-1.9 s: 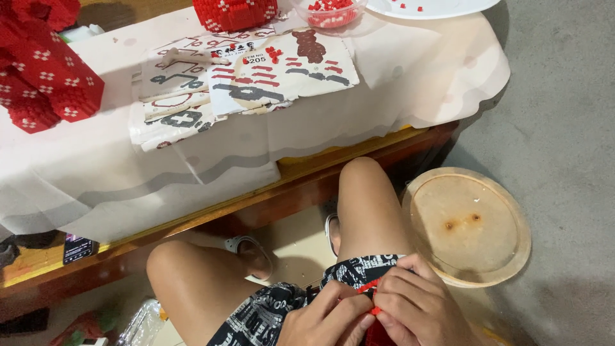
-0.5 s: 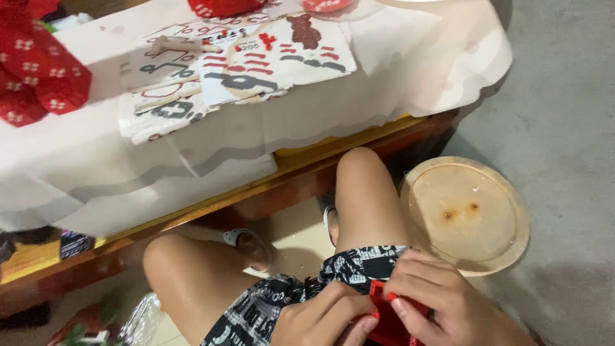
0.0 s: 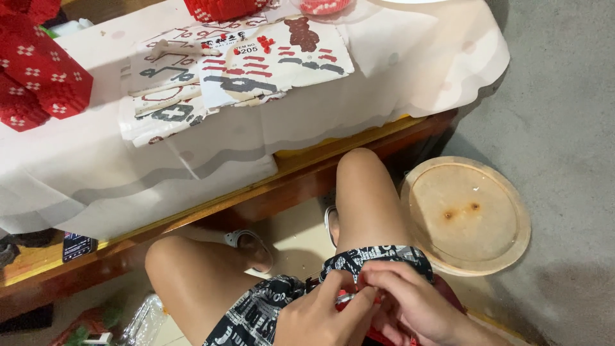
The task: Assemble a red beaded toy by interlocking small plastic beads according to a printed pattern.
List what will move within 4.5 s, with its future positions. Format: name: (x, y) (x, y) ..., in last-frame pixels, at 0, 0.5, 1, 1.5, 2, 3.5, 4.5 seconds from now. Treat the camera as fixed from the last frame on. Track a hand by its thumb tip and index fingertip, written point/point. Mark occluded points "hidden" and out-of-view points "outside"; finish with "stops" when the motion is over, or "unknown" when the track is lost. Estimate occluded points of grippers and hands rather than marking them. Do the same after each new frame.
curved red bead strip: (348, 297) (340, 284) (301, 292) (314, 282) (350, 329) (353, 324) (355, 312)
left hand: (362, 293)/(370, 290) (354, 296)/(337, 280) (272, 284)/(275, 264) (259, 262)/(254, 243) (328, 293)/(327, 286) (347, 300)/(350, 290) (356, 319)/(358, 309)
right hand: (364, 272)/(365, 289) (353, 259)/(350, 270) (270, 25)/(279, 33) (281, 113)/(279, 124) (339, 294)/(344, 295) (356, 297)/(378, 300) (359, 309)/(379, 308)

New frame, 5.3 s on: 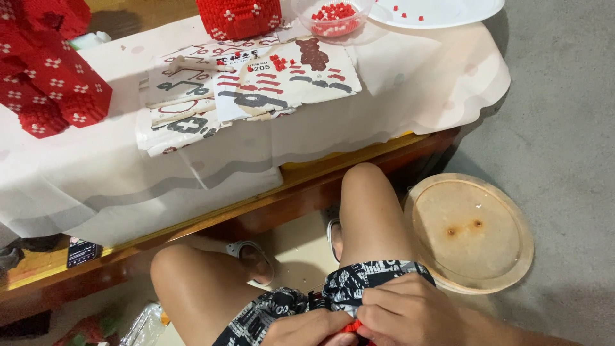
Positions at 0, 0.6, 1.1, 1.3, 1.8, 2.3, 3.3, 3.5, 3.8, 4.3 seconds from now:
curved red bead strip: (354, 327) (357, 339) (353, 327) outside (369, 310) (373, 340) (349, 340) (350, 339) outside (356, 335)
short red bead segment: hidden hidden hidden hidden hidden hidden hidden hidden (304, 275) (262, 221)
tiny red bead: hidden hidden (370, 299) (382, 282) (429, 256) (397, 267) (355, 311) (353, 314) (351, 326) (394, 272)
left hand: (357, 329)/(358, 324) (357, 325)/(357, 319) (342, 316)/(343, 306) (319, 294)/(329, 289) (272, 263)/(293, 258) (306, 293)/(324, 288) (344, 303)/(342, 302) (343, 305)/(343, 304) (306, 280)/(310, 276) (176, 98)/(173, 87)
right hand: (356, 323)/(370, 322) (364, 312)/(369, 316) (369, 302)/(367, 298) (382, 289)/(375, 286) (434, 261)/(410, 269) (403, 272)/(393, 292) (360, 312)/(351, 316) (358, 316)/(350, 319) (356, 323)/(361, 331) (397, 266)/(403, 300)

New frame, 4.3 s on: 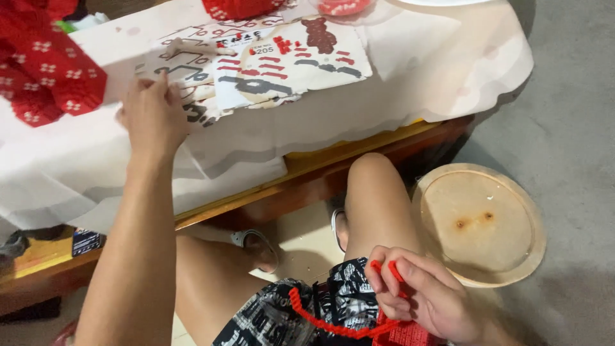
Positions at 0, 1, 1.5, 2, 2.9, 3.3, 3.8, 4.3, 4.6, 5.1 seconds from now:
curved red bead strip: (354, 333) (376, 337) (380, 336) (387, 336) outside outside outside outside outside outside
short red bead segment: (260, 218) (167, 99) stops
tiny red bead: (394, 269) (370, 251) (381, 254) hidden hidden hidden hidden hidden hidden hidden
left hand: (168, 84)/(165, 73) (333, 285)/(337, 292) (337, 283)/(342, 291) (333, 281)/(342, 288) (336, 301)/(341, 315) (338, 297)/(343, 308) (341, 296)/(346, 303) (333, 303)/(340, 318) (318, 312)/(325, 316) (317, 274)/(326, 279)
right hand: (397, 263)/(402, 297) (373, 258)/(358, 260) (385, 269)/(370, 252) (389, 273)/(391, 272) (350, 308)/(355, 317) (352, 305)/(353, 310) (355, 302)/(357, 310) (347, 306)/(353, 314) (363, 291)/(361, 297) (340, 311)/(338, 321)

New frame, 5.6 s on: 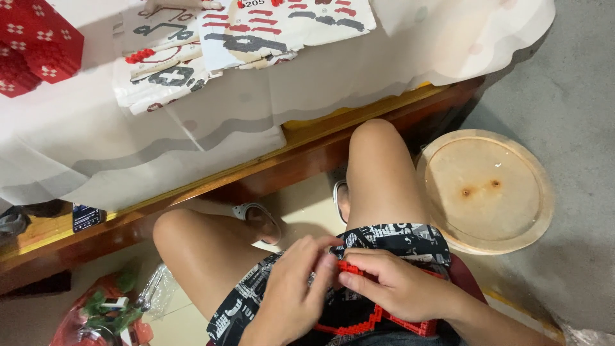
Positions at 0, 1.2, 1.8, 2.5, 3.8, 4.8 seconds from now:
curved red bead strip: (365, 327) (365, 330) (366, 329) (359, 327) (338, 306) (359, 332)
left hand: (330, 257)/(338, 248) (333, 293)/(329, 301) (334, 292)/(332, 300) (328, 289)/(326, 286) (126, 121)/(146, 125) (335, 270)/(338, 265)
right hand: (340, 277)/(344, 290) (336, 298)/(356, 307) (338, 297)/(356, 306) (337, 303)/(349, 309) (349, 280)/(343, 282) (351, 252)/(352, 286)

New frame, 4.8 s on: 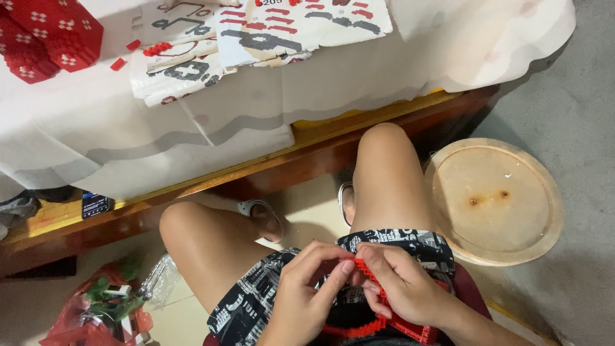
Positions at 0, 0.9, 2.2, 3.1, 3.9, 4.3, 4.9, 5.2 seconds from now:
curved red bead strip: (370, 328) (378, 327) (363, 311) (354, 316) (366, 318) (359, 316) (374, 324) (377, 324)
left hand: (350, 264)/(352, 260) (348, 278)/(347, 281) (343, 226)/(353, 219) (327, 265)/(327, 260) (317, 261)/(316, 252) (321, 264)/(329, 266) (342, 284)/(325, 290) (343, 286)/(318, 290)
right hand: (364, 249)/(364, 282) (358, 283)/(356, 296) (357, 241)/(354, 260) (343, 263)/(336, 258) (350, 266)/(340, 263) (348, 271)/(337, 266) (346, 283)/(342, 288) (345, 285)/(342, 289)

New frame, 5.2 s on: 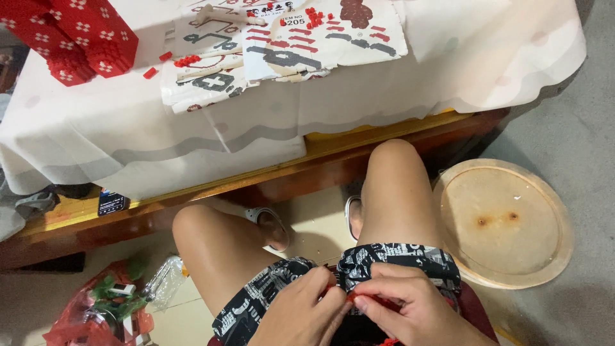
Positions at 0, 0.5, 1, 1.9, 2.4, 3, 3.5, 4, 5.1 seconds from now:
curved red bead strip: (387, 341) (385, 323) (389, 289) (405, 323) (401, 327) (383, 301) (390, 314) (400, 291) (409, 285)
left hand: (353, 300)/(328, 302) (256, 191)/(263, 210) (258, 29)/(251, 34) (374, 266)/(358, 272) (367, 287)/(350, 286) (361, 294)/(349, 300) (288, 85)/(286, 84) (350, 156)/(340, 166) (390, 268)/(372, 274)
right hand: (356, 299)/(352, 303) (366, 272)/(353, 275) (374, 263)/(358, 265) (382, 263)/(383, 293) (371, 279)/(373, 298) (368, 280)/(363, 288) (389, 257)/(376, 270) (399, 248)/(380, 257) (390, 266)/(395, 287)

